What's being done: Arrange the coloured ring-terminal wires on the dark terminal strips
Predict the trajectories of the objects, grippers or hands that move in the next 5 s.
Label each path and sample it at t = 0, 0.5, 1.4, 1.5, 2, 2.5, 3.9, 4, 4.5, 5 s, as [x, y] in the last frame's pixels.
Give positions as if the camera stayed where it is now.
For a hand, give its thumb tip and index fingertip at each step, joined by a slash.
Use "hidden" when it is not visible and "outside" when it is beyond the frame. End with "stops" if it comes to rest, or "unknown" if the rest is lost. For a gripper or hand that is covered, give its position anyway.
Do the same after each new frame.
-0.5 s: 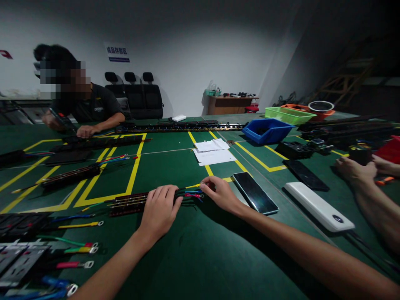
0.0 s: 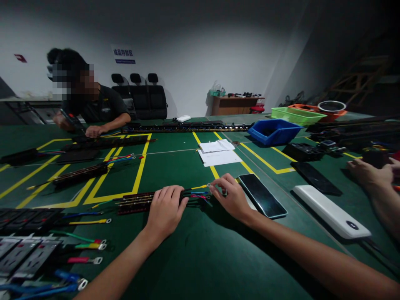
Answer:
dark red-brown terminal strip with coloured wires: [154, 202] [153, 201] [153, 202] [152, 202] [154, 202] [153, 203] [147, 189] [147, 188] [143, 194] [146, 203]
left hand: [185, 197]/[184, 191] [185, 197]/[184, 191] [187, 199]/[185, 192] [187, 199]/[185, 192] [187, 199]/[185, 192] [187, 202]/[186, 190] [150, 192]/[157, 186] [149, 189]/[158, 180] [152, 196]/[154, 190] [159, 213]/[159, 200]
right hand: [211, 187]/[211, 187] [208, 190]/[212, 198] [211, 191]/[211, 196] [211, 191]/[210, 195] [208, 194]/[212, 203] [214, 188]/[213, 196] [213, 188]/[215, 199] stops

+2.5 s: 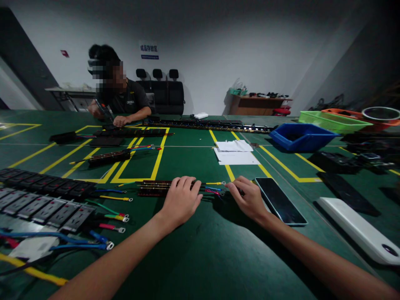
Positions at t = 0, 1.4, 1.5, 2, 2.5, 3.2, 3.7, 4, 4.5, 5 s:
dark red-brown terminal strip with coloured wires: [170, 189] [165, 176] [165, 175] [162, 180] [165, 188] [162, 185] stops
left hand: [202, 193]/[201, 183] [168, 179]/[174, 175] [167, 177]/[176, 170] [169, 183]/[172, 178] [175, 199]/[175, 187] [188, 182]/[184, 174] [187, 184]/[185, 178] stops
right hand: [230, 184]/[227, 192] [229, 184]/[229, 195] [229, 184]/[229, 195] [229, 185]/[229, 195] [228, 186]/[229, 196] [220, 197]/[214, 191] [219, 199]/[212, 192] [219, 199]/[212, 191] [218, 198]/[213, 186] [218, 198]/[212, 189]

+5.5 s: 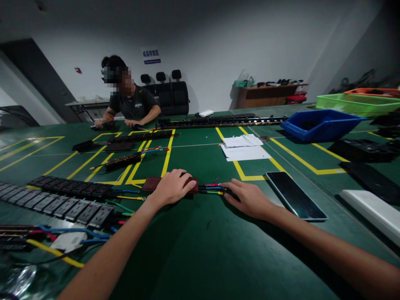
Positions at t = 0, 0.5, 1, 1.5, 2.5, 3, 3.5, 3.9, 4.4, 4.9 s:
left hand: [195, 182]/[192, 178] [195, 182]/[192, 179] [195, 182]/[192, 178] [195, 182]/[192, 178] [200, 200]/[189, 180] stops

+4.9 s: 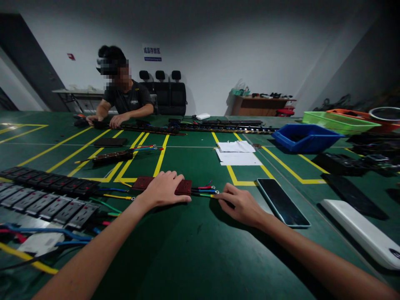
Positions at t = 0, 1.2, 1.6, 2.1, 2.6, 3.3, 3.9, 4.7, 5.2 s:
right hand: [222, 200]/[214, 197] [222, 195]/[217, 186] [222, 196]/[219, 195] [222, 195]/[217, 185] [220, 197]/[214, 188] [220, 196]/[215, 182] [220, 197]/[214, 188] stops

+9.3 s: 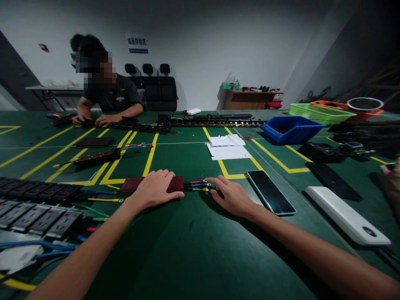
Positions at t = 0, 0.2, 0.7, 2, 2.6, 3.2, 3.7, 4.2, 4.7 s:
left hand: [185, 194]/[173, 181] [185, 194]/[173, 181] [185, 194]/[173, 182] [185, 194]/[173, 181] [184, 194]/[173, 181] [185, 194]/[173, 181] [185, 195]/[173, 182] [184, 196]/[176, 174] [168, 196]/[170, 181]

